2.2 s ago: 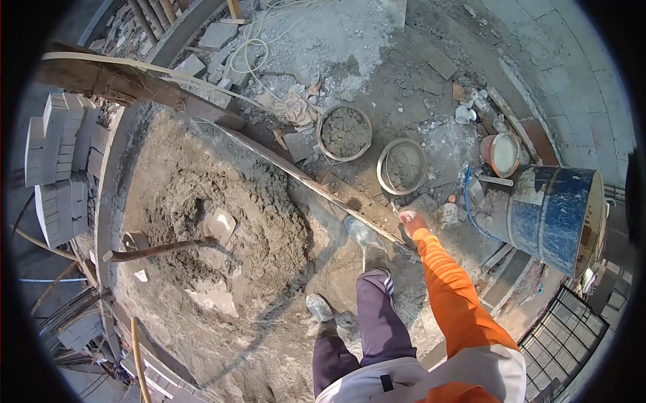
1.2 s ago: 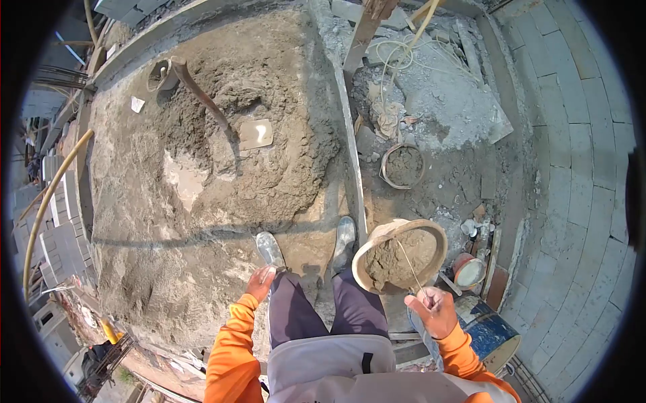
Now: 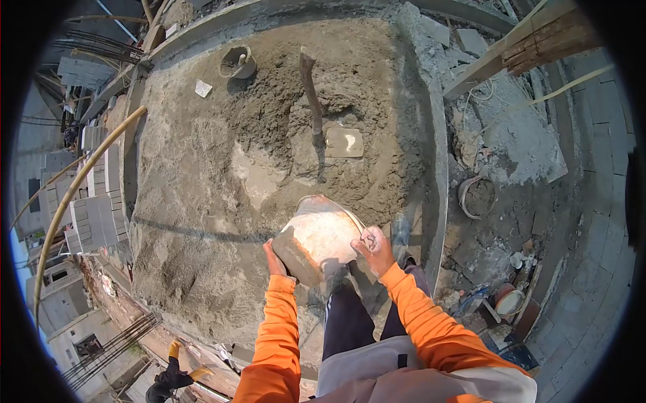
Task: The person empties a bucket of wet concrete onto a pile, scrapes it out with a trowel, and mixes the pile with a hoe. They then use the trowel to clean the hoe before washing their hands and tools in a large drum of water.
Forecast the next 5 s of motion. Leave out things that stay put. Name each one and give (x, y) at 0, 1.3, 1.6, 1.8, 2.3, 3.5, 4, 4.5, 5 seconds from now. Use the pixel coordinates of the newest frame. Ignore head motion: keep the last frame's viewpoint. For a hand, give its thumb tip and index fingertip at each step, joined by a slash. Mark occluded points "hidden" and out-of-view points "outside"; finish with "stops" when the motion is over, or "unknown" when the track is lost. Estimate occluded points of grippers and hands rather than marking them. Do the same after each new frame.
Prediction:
orange-stained white bucket: (317, 239) (398, 184) (430, 191) (411, 199) (406, 221) (490, 243) (478, 252) stops
white bucket with pink rim: (476, 197) (476, 197) (476, 197) (476, 197) (476, 197) (476, 197) (476, 197) (480, 195) (481, 247)
left hand: (266, 240)/(284, 235) (316, 276)/(317, 284) (319, 285)/(318, 293) (331, 272)/(328, 279) (317, 285)/(316, 288) (377, 263)/(371, 262) (391, 267)/(385, 270) (345, 300)/(343, 299) (369, 250)/(379, 255)
right hand: (353, 243)/(362, 239) (452, 191)/(445, 190) (439, 218)/(434, 209) (434, 225)/(429, 220) (423, 241)/(421, 238) (479, 247)/(484, 247) (464, 205)/(470, 201) (487, 198)/(489, 208) (493, 285)/(509, 280)

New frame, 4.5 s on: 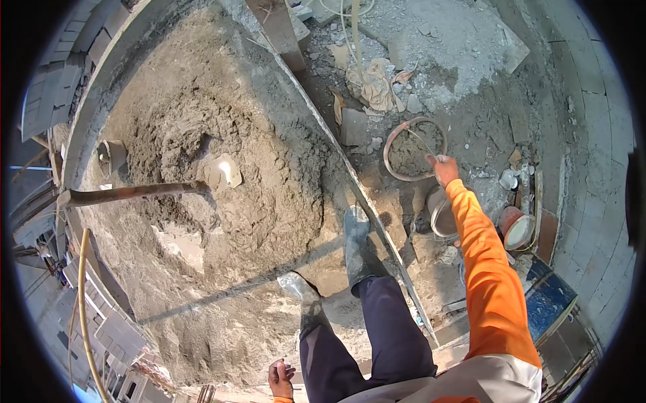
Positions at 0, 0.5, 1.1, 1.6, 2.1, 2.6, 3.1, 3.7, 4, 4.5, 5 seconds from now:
white bucket with pink rim: (415, 149) (386, 327) (251, 402) (208, 337) (169, 311) (232, 309) (303, 238) (313, 236) (316, 238) (334, 225) (362, 216)
left hand: (281, 368)/(283, 362) (267, 326)/(291, 316) (207, 394)/(210, 398) (186, 357)/(198, 350) (139, 372)/(144, 371) (186, 360)/(176, 351) (206, 356)/(216, 338) (242, 358)/(257, 351) (248, 361)/(262, 356) (258, 361)/(269, 356) (271, 358)/(279, 353)
right hand: (421, 160)/(432, 171) outside outside (181, 380)/(184, 377) (178, 326)/(181, 309) (244, 300)/(251, 288) (362, 245)/(357, 237) (359, 239)/(352, 234) (370, 236)/(359, 235) (393, 232)/(377, 226) (410, 222)/(400, 219)

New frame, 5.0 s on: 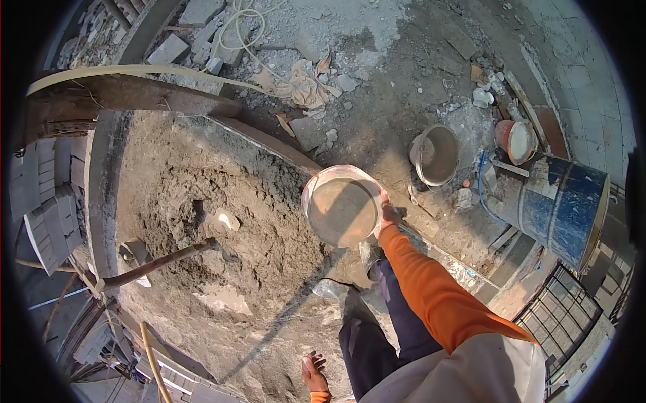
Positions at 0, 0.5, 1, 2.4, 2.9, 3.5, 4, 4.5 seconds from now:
white bucket with pink rim: (343, 206) (390, 119) (378, 135) stops
hoe with long wooden handle: (167, 260) (167, 260) (167, 260) (263, 295) (279, 349) (313, 389) (269, 310) (254, 371)
left hand: (305, 360)/(314, 354) (314, 359)/(324, 353) (265, 350)/(267, 347) (309, 351)/(311, 348) (334, 402)/(327, 397) outside outside outside
right hand: (376, 192)/(371, 193) (402, 119)/(405, 122) (402, 165)/(401, 166) (258, 323)/(260, 321) (282, 385)/(287, 387) outside (254, 391)/(261, 397) outside

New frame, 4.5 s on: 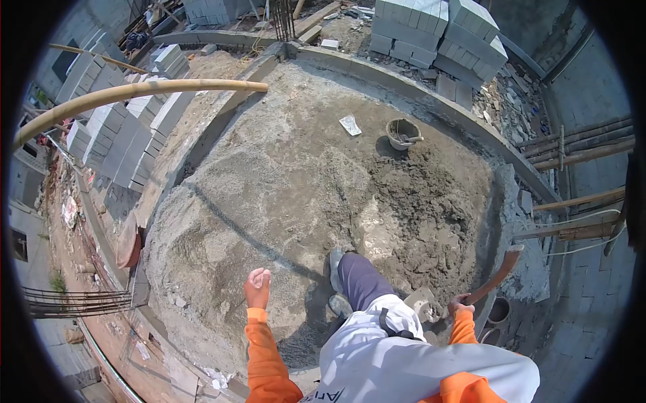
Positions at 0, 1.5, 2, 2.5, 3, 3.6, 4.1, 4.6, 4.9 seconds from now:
hoe with long wooden handle: (474, 296) (351, 64) (349, 74) (351, 68) (392, 63) (434, 74) (446, 90) (451, 94) (461, 96)
pointed metal trowel: (410, 139) (410, 139) (410, 139) (411, 137) (403, 93) (417, 89) (416, 124) (427, 137) (430, 129)
left hand: (268, 272)/(264, 270) (386, 51)/(388, 55) (396, 59)/(395, 60) (406, 58)/(404, 58) (437, 40)/(434, 41) (449, 38)/(445, 40) (462, 60)/(458, 63) (468, 60)/(466, 63) (479, 57)/(475, 62)
right hand: (471, 299)/(470, 298) (397, 37)/(393, 33) (422, 126)/(424, 128) (416, 131)/(419, 133) (407, 72)/(407, 81) (403, 60)/(403, 70) (408, 95)/(407, 107) (410, 102)/(410, 116) (420, 99)/(418, 110)

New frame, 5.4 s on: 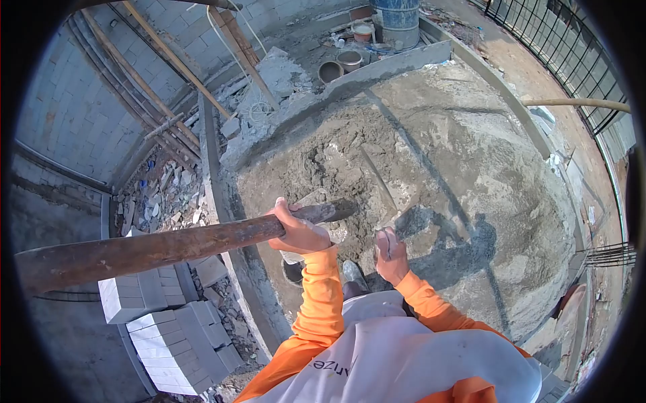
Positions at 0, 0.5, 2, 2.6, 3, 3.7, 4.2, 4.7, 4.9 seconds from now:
hoe with long wooden handle: (252, 231) (253, 227) (285, 212) (295, 210) (286, 201) (279, 210) (275, 226) (282, 232) (294, 234)
pointed metal trowel: (387, 199) (384, 220) (371, 225) (371, 218) (366, 231) (336, 210) (360, 215) (340, 209) (348, 190)
left hand: (280, 200)/(285, 205) (281, 204)/(284, 209) (312, 202)/(306, 198) (317, 196)/(311, 192) (309, 196)/(302, 186) (279, 200)/(279, 196) (287, 218)/(293, 212) (289, 240)/(297, 229) (304, 245)/(308, 233)
right hand: (376, 242)/(378, 236) (385, 241)/(385, 250) (379, 247)/(380, 242) (374, 250)/(380, 246) (371, 252)/(380, 249) (366, 261)/(367, 244) (371, 250)/(375, 238) (379, 246)/(378, 232) (380, 239)/(378, 221)

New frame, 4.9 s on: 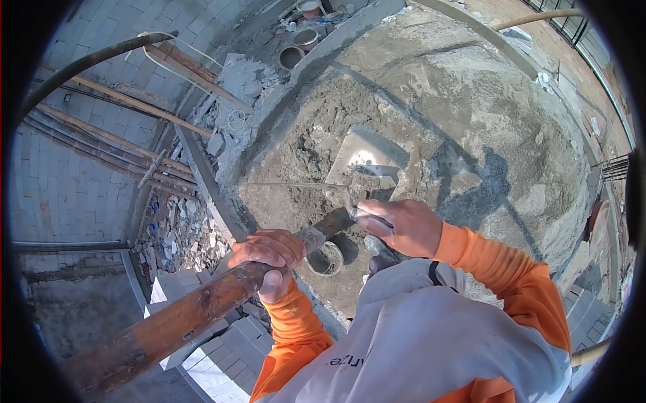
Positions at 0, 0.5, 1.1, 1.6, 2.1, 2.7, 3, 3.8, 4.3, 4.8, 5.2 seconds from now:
hoe with long wooden handle: (262, 268) (266, 268) (258, 260) (232, 234) (209, 247) (211, 255) (217, 267) (207, 261) (224, 265) (236, 261) (243, 263)
pointed metal trowel: (323, 186) (353, 211) (338, 204) (372, 175) (349, 187) (347, 165) (337, 185) (317, 155) (316, 132) (290, 163) (284, 174)
left hand: (275, 277)/(278, 261) (261, 291)/(264, 272) (262, 271)/(263, 253) (214, 211)/(222, 212) (193, 226)/(203, 230) (216, 238)/(212, 236) (221, 250)/(220, 248) (199, 252)/(200, 248) (218, 283)/(217, 274) (227, 310)/(226, 293) (246, 313)/(242, 300)
right hand: (369, 233)/(363, 212) (376, 238)/(377, 224) (368, 235)/(367, 228) (376, 235)/(381, 219) (371, 230)/(376, 221) (369, 212)/(374, 190) (358, 211)/(362, 192) (339, 186)/(343, 167) (340, 175)/(346, 160) (327, 184)/(332, 169) (338, 205)/(328, 182)

